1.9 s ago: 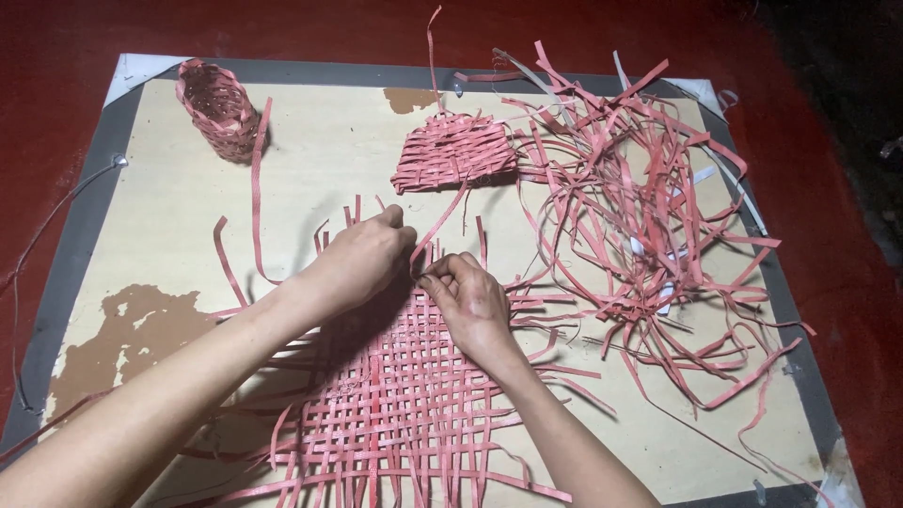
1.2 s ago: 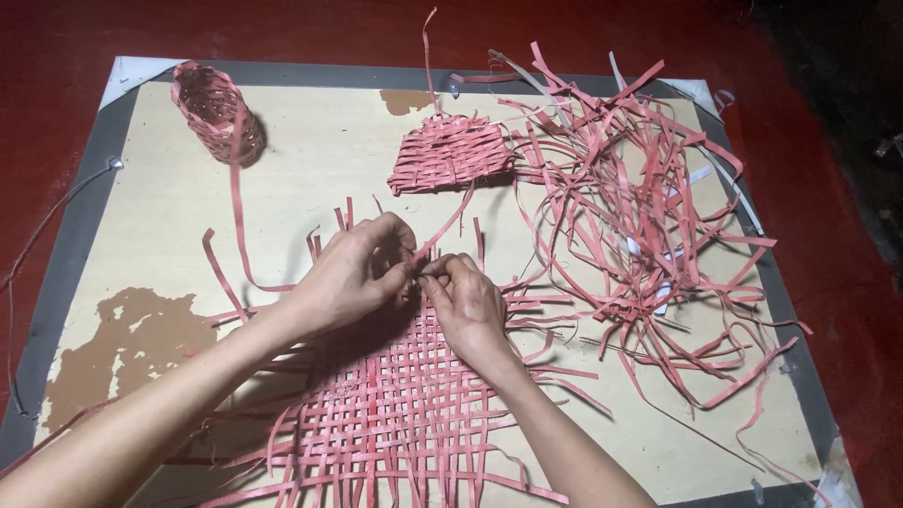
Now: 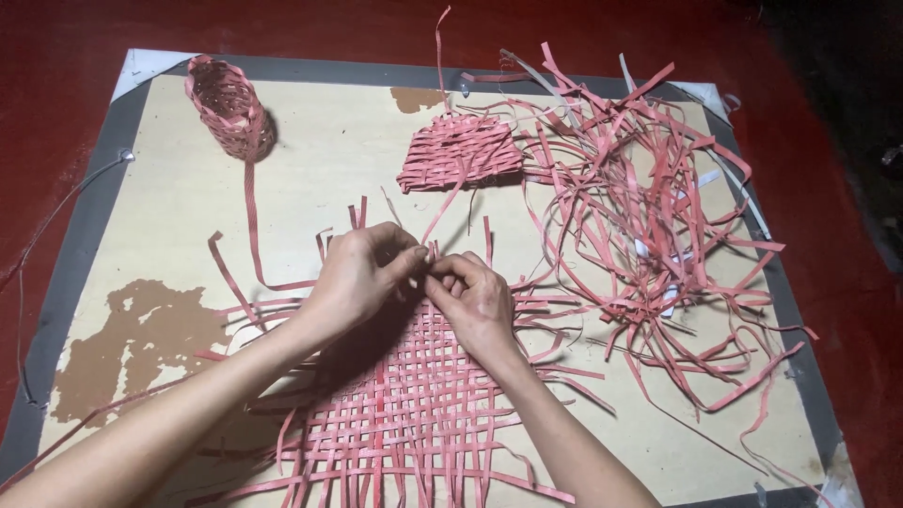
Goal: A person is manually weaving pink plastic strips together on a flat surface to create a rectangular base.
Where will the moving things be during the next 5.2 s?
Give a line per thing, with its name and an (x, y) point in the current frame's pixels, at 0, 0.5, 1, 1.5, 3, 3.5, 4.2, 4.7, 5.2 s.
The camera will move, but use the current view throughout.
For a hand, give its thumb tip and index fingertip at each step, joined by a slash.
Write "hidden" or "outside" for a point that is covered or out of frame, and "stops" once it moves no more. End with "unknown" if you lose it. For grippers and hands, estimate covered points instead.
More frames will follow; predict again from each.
long pink plastic strip: (423, 240) (411, 239) (380, 232) (411, 265) (420, 272) (414, 262) (408, 252) (390, 237) (392, 263)
left hand: (424, 260)/(418, 258) (402, 263)/(413, 255) (388, 278)/(390, 272) (391, 273)/(396, 254) (402, 272)/(400, 268) (406, 262)/(410, 267) (398, 302)/(398, 298) (395, 278)/(394, 252) (384, 285)/(386, 279)
right hand: (428, 287)/(426, 277) (427, 283)/(427, 274) (419, 293)/(417, 281) (418, 280)/(416, 283) (410, 289)/(414, 285) (408, 289)/(409, 283) (417, 286)/(413, 281) (414, 287)/(413, 283) (420, 280)/(414, 272)

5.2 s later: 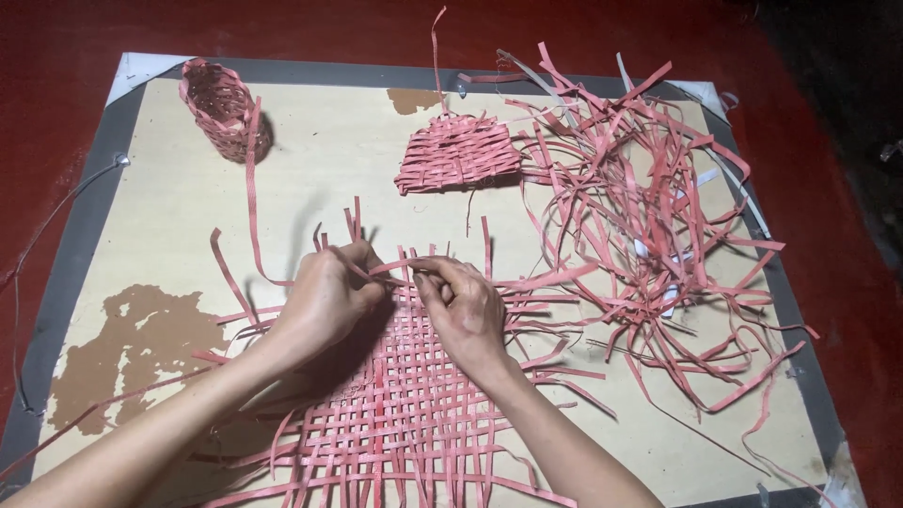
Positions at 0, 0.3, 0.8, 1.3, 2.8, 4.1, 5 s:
long pink plastic strip: (392, 265) (370, 242) (351, 235) (362, 237) (371, 242) (367, 234) (345, 225)
right hand: (420, 283)/(414, 274) (421, 284)/(411, 278) (434, 283)/(418, 274) (430, 282)/(404, 275) (483, 315)/(480, 273) (503, 306)/(483, 289) (506, 309)/(482, 290)

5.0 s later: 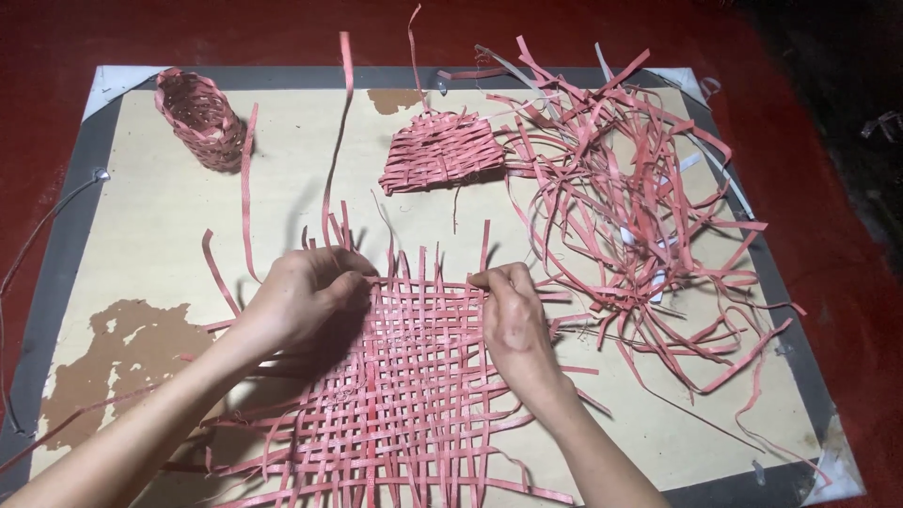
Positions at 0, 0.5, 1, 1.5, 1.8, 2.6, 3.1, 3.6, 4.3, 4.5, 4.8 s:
long pink plastic strip: (326, 229) (348, 235) (344, 232) (345, 233) (343, 230) (339, 235) (352, 231) (393, 275) (382, 249) stops
left hand: (359, 281)/(370, 284) (354, 288)/(376, 285) (369, 285)/(378, 278) (370, 283)/(378, 278) (369, 282)/(378, 276) (366, 286)/(375, 282) (358, 265)/(364, 265) (355, 277)/(368, 271) stops
right hand: (492, 302)/(468, 285) (490, 302)/(464, 283) (479, 292)/(455, 276) (432, 288)/(412, 274) (432, 296)/(418, 288) (414, 288)/(397, 280) (394, 277)/(378, 267) (384, 278)/(384, 276) stops

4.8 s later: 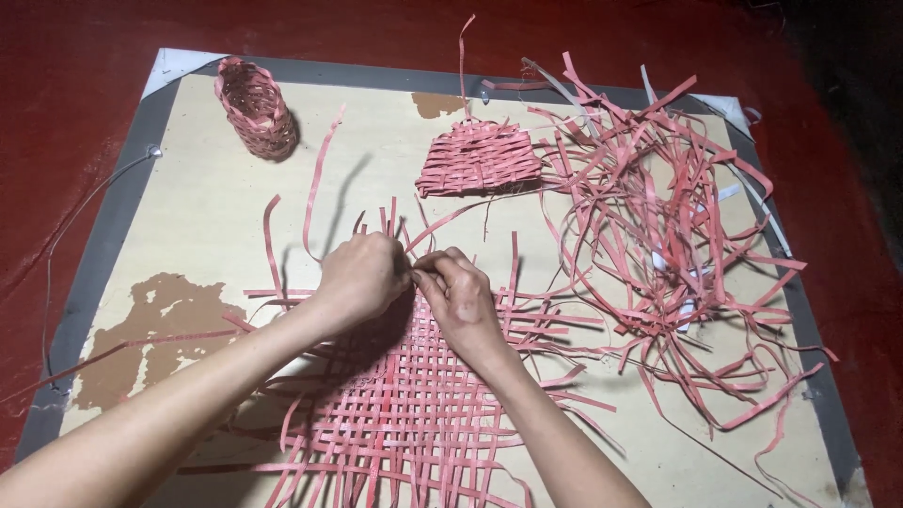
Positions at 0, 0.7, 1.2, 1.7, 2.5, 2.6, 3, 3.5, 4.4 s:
long pink plastic strip: (413, 243) (422, 239) (420, 250) (393, 236) (395, 241) (395, 241) (397, 254) (399, 250) (389, 235)
left hand: (398, 274)/(399, 275) (395, 279)/(405, 272) (394, 276)/(397, 275) (381, 290)/(402, 283) (395, 277)/(393, 276) (394, 280)/(393, 277) (388, 290)/(395, 256) (392, 276)/(397, 257) (394, 276)/(385, 273)

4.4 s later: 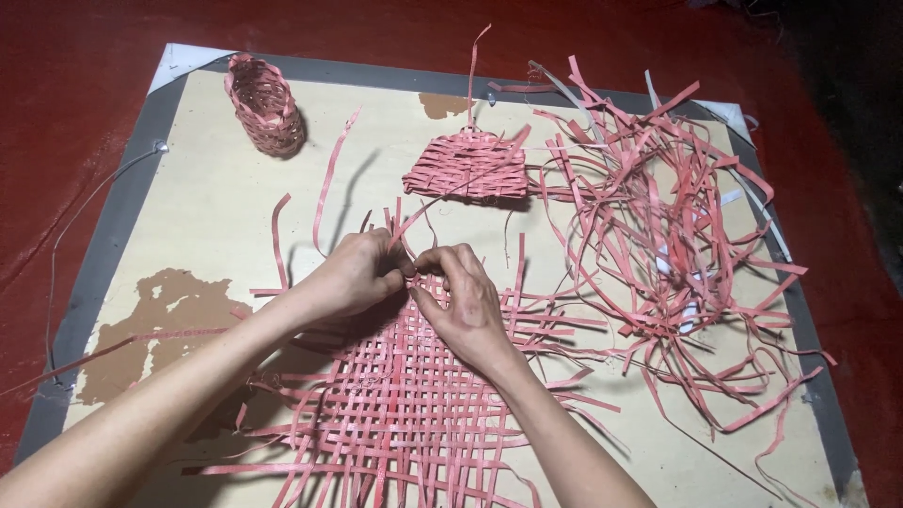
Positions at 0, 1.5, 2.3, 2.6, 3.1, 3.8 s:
long pink plastic strip: (399, 233) (409, 253) (391, 231) (395, 243) (399, 249) (395, 243)
left hand: (403, 273)/(394, 271) (376, 318)/(397, 256) (382, 272)/(394, 271) stops
right hand: (418, 290)/(421, 268) (421, 310)/(416, 298) (435, 299)/(423, 267) (420, 290)/(413, 271) (425, 288)/(425, 276) (420, 284)/(413, 275)

